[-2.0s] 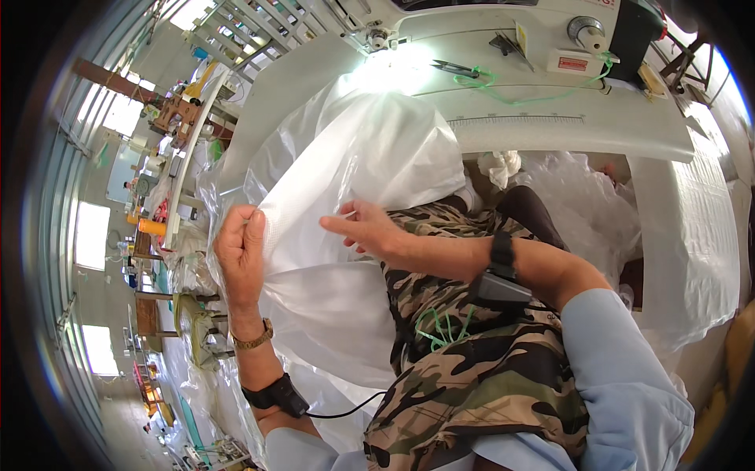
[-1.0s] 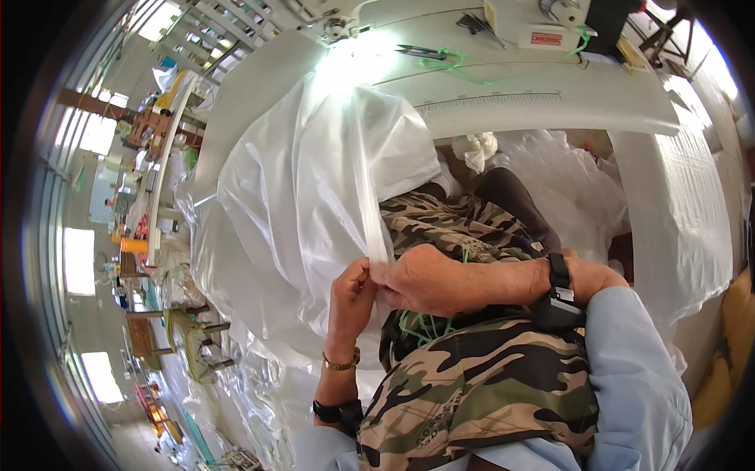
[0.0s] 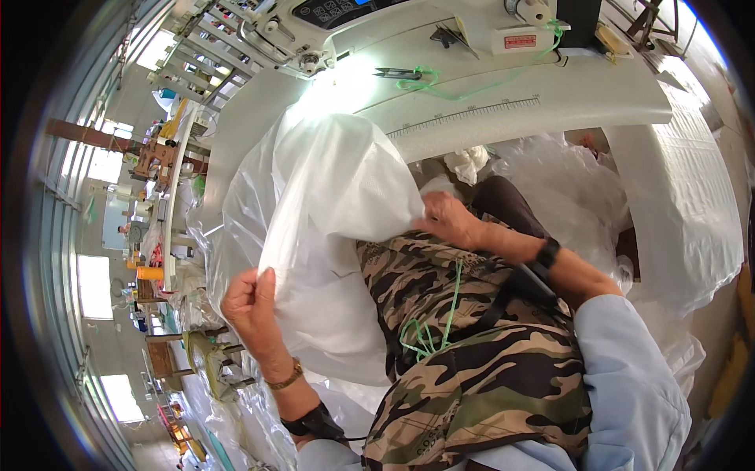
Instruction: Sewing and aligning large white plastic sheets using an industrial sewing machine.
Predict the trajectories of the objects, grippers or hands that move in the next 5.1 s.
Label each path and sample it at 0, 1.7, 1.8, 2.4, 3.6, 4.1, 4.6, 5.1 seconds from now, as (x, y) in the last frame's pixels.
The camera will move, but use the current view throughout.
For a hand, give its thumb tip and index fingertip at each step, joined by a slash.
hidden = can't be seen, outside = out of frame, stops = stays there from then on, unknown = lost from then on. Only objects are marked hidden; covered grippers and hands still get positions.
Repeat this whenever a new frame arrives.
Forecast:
large white plastic sheet: (319, 218) (237, 219) (242, 219) (279, 259) (283, 260) (288, 246) (283, 210) (272, 198)
left hand: (267, 270)/(269, 277) (292, 289)/(295, 277) (303, 298)/(307, 286) (344, 291)/(343, 284) (331, 278)/(328, 269) (375, 275)/(371, 259) (364, 246)/(365, 244) (334, 164)/(334, 165)
right hand: (417, 228)/(421, 216) (266, 314)/(250, 300) (277, 317)/(261, 304) (332, 205)/(334, 198) (342, 185)/(339, 169) (340, 141)/(338, 125) (344, 143)/(344, 117) (339, 153)/(326, 114)

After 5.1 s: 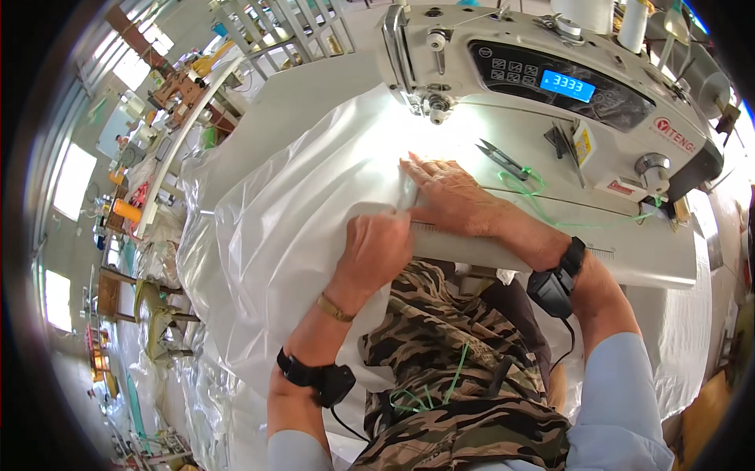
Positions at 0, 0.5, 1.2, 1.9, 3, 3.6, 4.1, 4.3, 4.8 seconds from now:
large white plastic sheet: (313, 230) (307, 229) (331, 266) (336, 264) (345, 263) (332, 251) (331, 263) (333, 261) (344, 259)
left hand: (401, 226)/(398, 225) (412, 167)/(408, 154) outside outside (289, 463)/outside (400, 343)/(397, 318) outside outside outside
right hand: (407, 212)/(408, 159) (426, 167)/(415, 135) (419, 171)/(412, 142) (421, 172)/(413, 152) (415, 165)/(413, 157) (423, 160)/(408, 133) (430, 162)/(420, 147) (425, 158)/(421, 147) (422, 171)/(422, 161)

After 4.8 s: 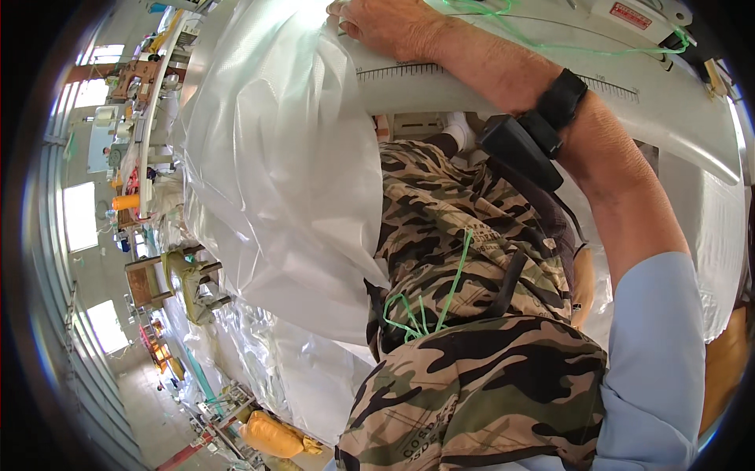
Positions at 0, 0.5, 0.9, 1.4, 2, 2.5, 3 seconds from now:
large white plastic sheet: (289, 153) (290, 157) (279, 165) (275, 232) (283, 187) (302, 182) (314, 174)
left hand: (375, 422)/(376, 411) (376, 436)/(381, 424) (365, 312)/(367, 297) (115, 206)/(129, 183) (294, 216)/(293, 195) (232, 219)/(238, 199) (152, 225)/(154, 211)
right hand: (353, 30)/(353, 20) (351, 26)/(348, 18) (350, 27)/(348, 17) (354, 9)/outside (358, 15)/outside (371, 6)/outside (371, 0)/outside

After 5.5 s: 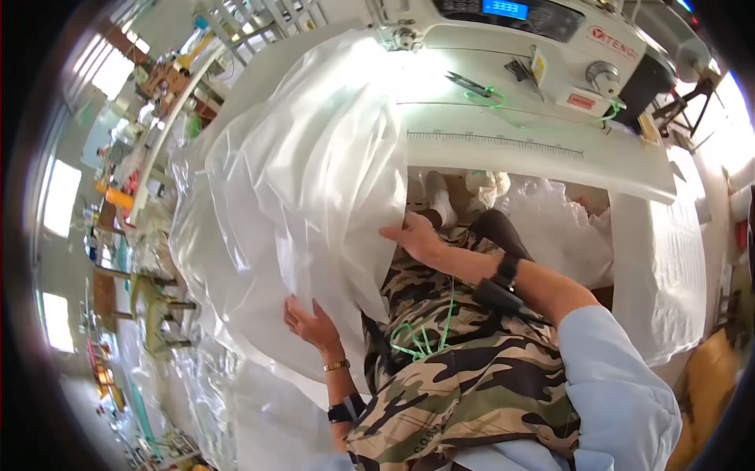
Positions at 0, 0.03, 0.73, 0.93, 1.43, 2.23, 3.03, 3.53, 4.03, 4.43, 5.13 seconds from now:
large white plastic sheet: (316, 200) (311, 198) (330, 214) (319, 223) (314, 218) (326, 210) (328, 213) (343, 211) (353, 222) stops
left hand: (315, 303)/(291, 297) (313, 302)/(293, 297) (181, 327)/(177, 303) (176, 332)/(172, 306) (149, 328)/(144, 298) (171, 254)/(165, 244) (205, 202)/(218, 214) (256, 234)/(254, 240) (382, 301)/(378, 303) (376, 295)/(379, 292) (359, 282)/(368, 288)
right hand: (382, 233)/(390, 229) (382, 233)/(391, 231) (480, 248)/(484, 243) (452, 215)/(458, 209) (365, 232)/(365, 227) (354, 337)/(358, 326) (373, 114)/(381, 107) (383, 281)/(370, 280) (396, 346)/(408, 333) (392, 359)/(400, 346) (377, 279)/(374, 284)

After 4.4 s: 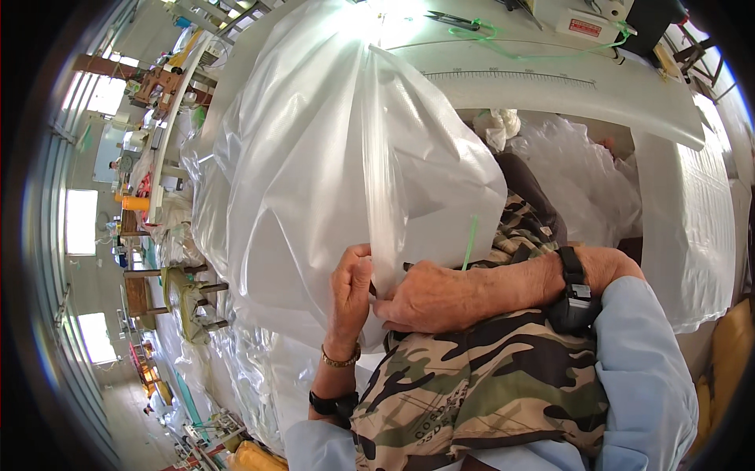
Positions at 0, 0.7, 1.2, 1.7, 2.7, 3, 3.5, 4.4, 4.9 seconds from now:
large white plastic sheet: (342, 183) (337, 183) (319, 196) (298, 218) (278, 187) (250, 180) (295, 201) (297, 207) (292, 187)
left hand: (371, 257)/(377, 253) (348, 246)/(359, 251) (350, 249)/(359, 244) (356, 240)/(358, 233) (269, 220)/(267, 224) (292, 233)/(286, 236) (379, 244)/(378, 243) (361, 227)/(354, 220) (342, 234)/(338, 221)
right hand: (394, 324)/(401, 309) (370, 240)/(371, 246) (479, 159)/(490, 139) (440, 229)/(454, 224) (320, 191)/(317, 181) (218, 237)/(202, 234) (377, 162)/(380, 154) (378, 177)/(373, 162) (371, 129)/(369, 109)

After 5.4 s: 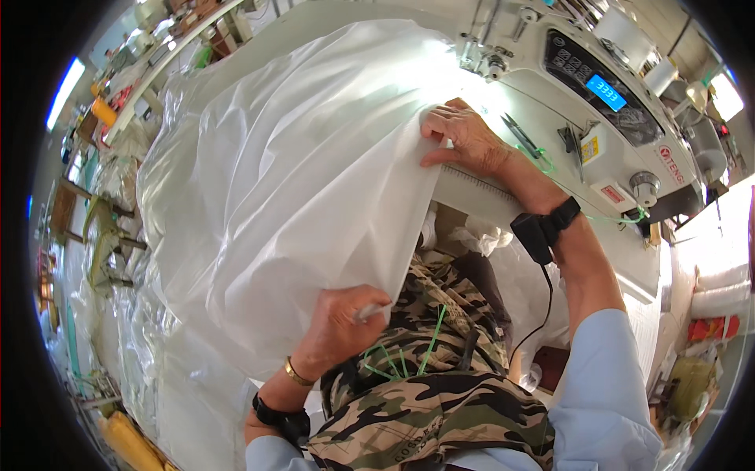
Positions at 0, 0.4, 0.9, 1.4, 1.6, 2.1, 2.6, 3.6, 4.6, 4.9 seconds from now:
large white plastic sheet: (307, 206) (324, 177) (326, 150) (312, 127) (314, 121) (310, 161) (285, 192) (358, 243) stops
left hand: (378, 314)/(384, 304) (403, 315)/(410, 308) (382, 267)/(390, 260) (416, 178)/(410, 179) (435, 146)/(426, 144) (410, 288)/(412, 253) (153, 315)/(141, 310) (285, 240)/(313, 230) (304, 163)/(306, 155) (323, 169)/(339, 164)
right hand: (425, 165)/(438, 138) (429, 143)/(452, 120) (424, 148)/(446, 120) (424, 153)/(439, 116) (437, 145)/(440, 119) (453, 129)/(458, 111) (421, 235)/(433, 207) (510, 271)/(514, 277) (360, 332)/(361, 310) (364, 340)/(369, 316)

